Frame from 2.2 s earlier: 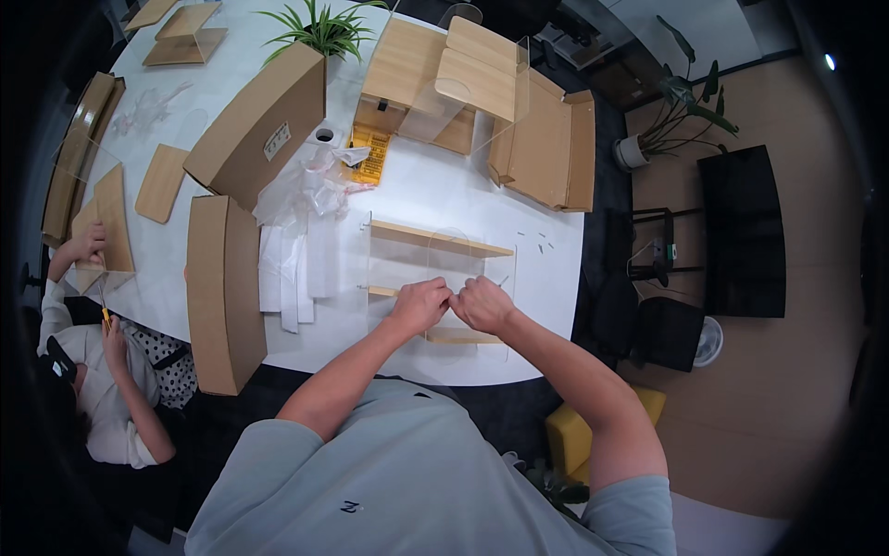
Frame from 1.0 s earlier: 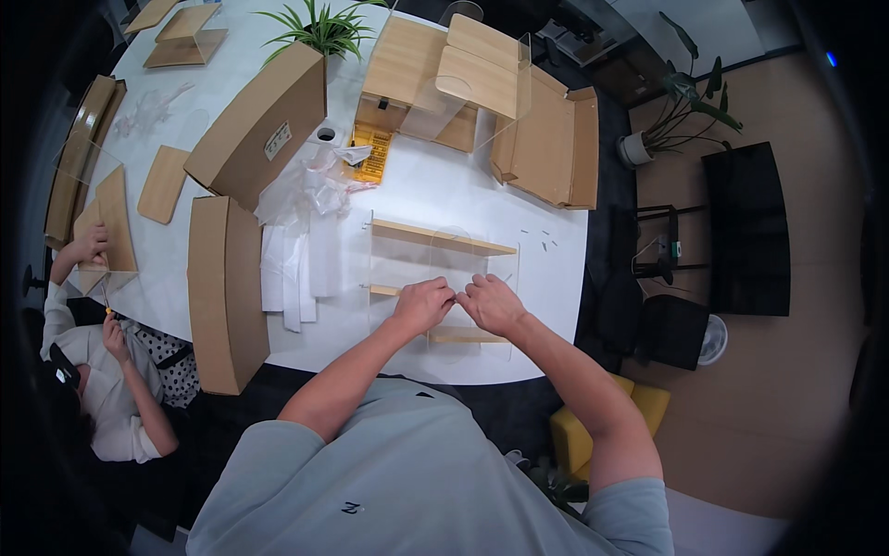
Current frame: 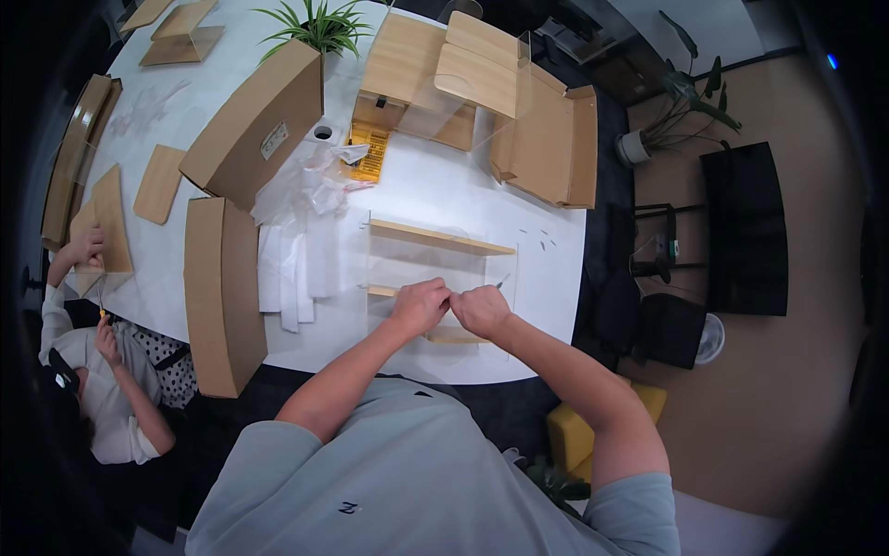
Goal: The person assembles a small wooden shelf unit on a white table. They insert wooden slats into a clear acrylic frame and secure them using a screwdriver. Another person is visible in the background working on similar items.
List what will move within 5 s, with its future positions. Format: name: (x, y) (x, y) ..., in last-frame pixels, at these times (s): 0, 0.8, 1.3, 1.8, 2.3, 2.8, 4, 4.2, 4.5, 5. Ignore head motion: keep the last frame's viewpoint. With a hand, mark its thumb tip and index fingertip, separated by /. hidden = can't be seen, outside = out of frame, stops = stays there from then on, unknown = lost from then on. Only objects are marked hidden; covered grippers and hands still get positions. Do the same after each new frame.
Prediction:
small metal hex key: hidden (460, 299) (458, 297) (457, 298) (455, 300) (540, 290) (506, 305) (506, 305) hidden hidden
black-handled screwdriver: (500, 284) (500, 284) (500, 284) (500, 284) (500, 284) (500, 284) (527, 285) (565, 291) (539, 301) (478, 307)
left hand: (446, 304)/(447, 302) (451, 302)/(448, 302) (450, 302)/(448, 302) (448, 301)/(446, 301) (447, 304)/(449, 303) (445, 304)/(448, 296) (420, 297)/(411, 288) (417, 302)/(405, 287) (430, 298)/(431, 277) (416, 297)/(413, 288)
right hand: (460, 308)/(466, 311) (469, 302)/(476, 304) (467, 304)/(471, 304) (462, 304)/(470, 302) (455, 303)/(460, 310) (538, 292)/(533, 298) (508, 275)/(510, 278) (538, 275)/(535, 280) (514, 297)/(511, 299) (485, 302)/(482, 297)

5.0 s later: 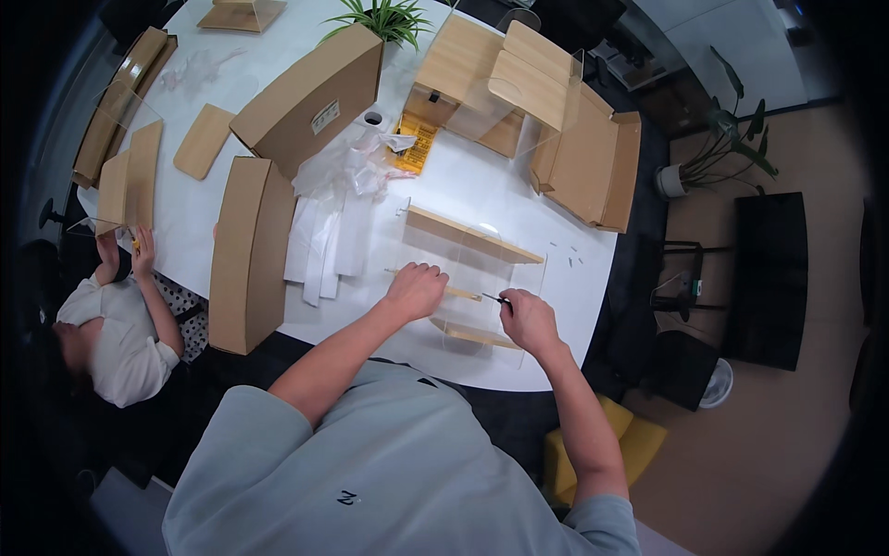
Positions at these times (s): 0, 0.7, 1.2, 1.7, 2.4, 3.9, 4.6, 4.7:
black-handled screwdriver: (501, 302) (484, 299) (478, 295) (466, 294) (467, 293) (469, 293) (464, 291) (460, 293)
right hand: (507, 306)/(504, 300) (502, 308)/(501, 305) (497, 303)/(496, 302) (496, 305)/(497, 304) (498, 311)/(498, 308) (494, 304)/(491, 302) (489, 306)/(492, 306) (488, 310)/(494, 311)

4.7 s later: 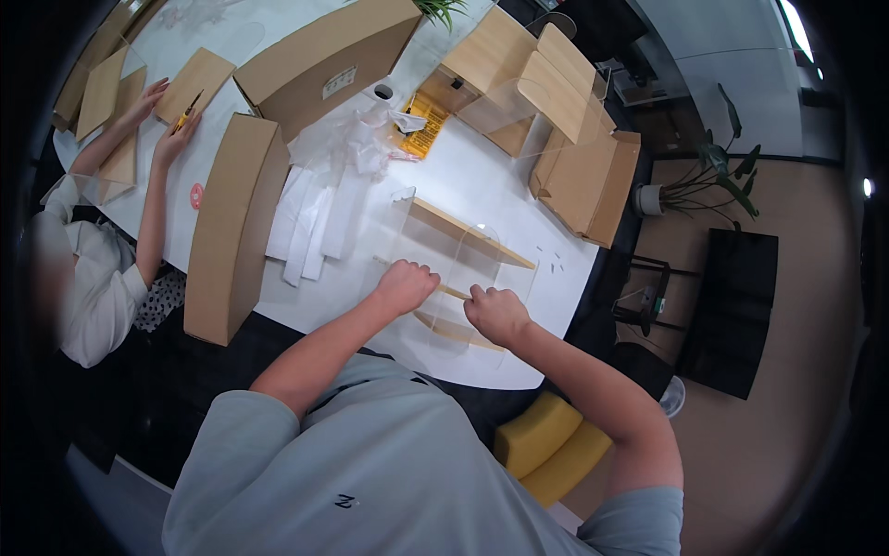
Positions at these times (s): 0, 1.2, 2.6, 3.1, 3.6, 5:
black-handled screwdriver: (469, 299) (476, 301) (472, 296) (470, 299) (476, 300) (561, 275)
left hand: (422, 286)/(421, 285) (422, 287)/(422, 286) (424, 287)/(422, 286) (424, 287)/(422, 285) (423, 286)/(422, 286) (408, 318)/(411, 303)
right hand: (478, 310)/(484, 311) (483, 302)/(478, 302) (480, 308)/(480, 308) (480, 313)/(482, 313) (481, 301)/(478, 304) (558, 280)/(560, 276)

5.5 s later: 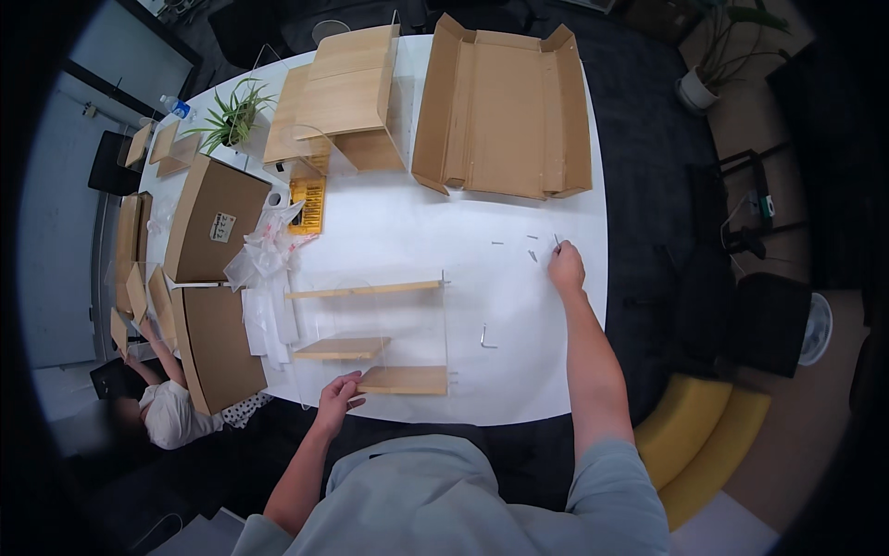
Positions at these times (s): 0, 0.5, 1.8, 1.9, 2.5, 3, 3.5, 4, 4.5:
black-handled screwdriver: (558, 249) (543, 371) (393, 380) (393, 381) (383, 385) (393, 387) (402, 395) (389, 398) (380, 392)
wooden shelf unit with clear acrylic frame: (372, 332) (378, 329) (389, 326) stops
small silver screw: (554, 252) (528, 376) (367, 387) (367, 388) (364, 392) hidden hidden hidden hidden
left hand: (350, 380)/(359, 379) (364, 377)/(371, 378) (383, 379)/(388, 374) (383, 379)/(388, 374) (384, 379)/(388, 373) (377, 391)/(376, 387) (382, 388)/(381, 385) stops
right hand: (557, 253)/(559, 252) (531, 370)/(534, 368) (385, 381)/(390, 377) (384, 382)/(389, 378) (384, 390)/(384, 386) (387, 387)/(391, 386) (395, 395)/(398, 388) (394, 408)/(396, 402) (388, 408)/(391, 404)

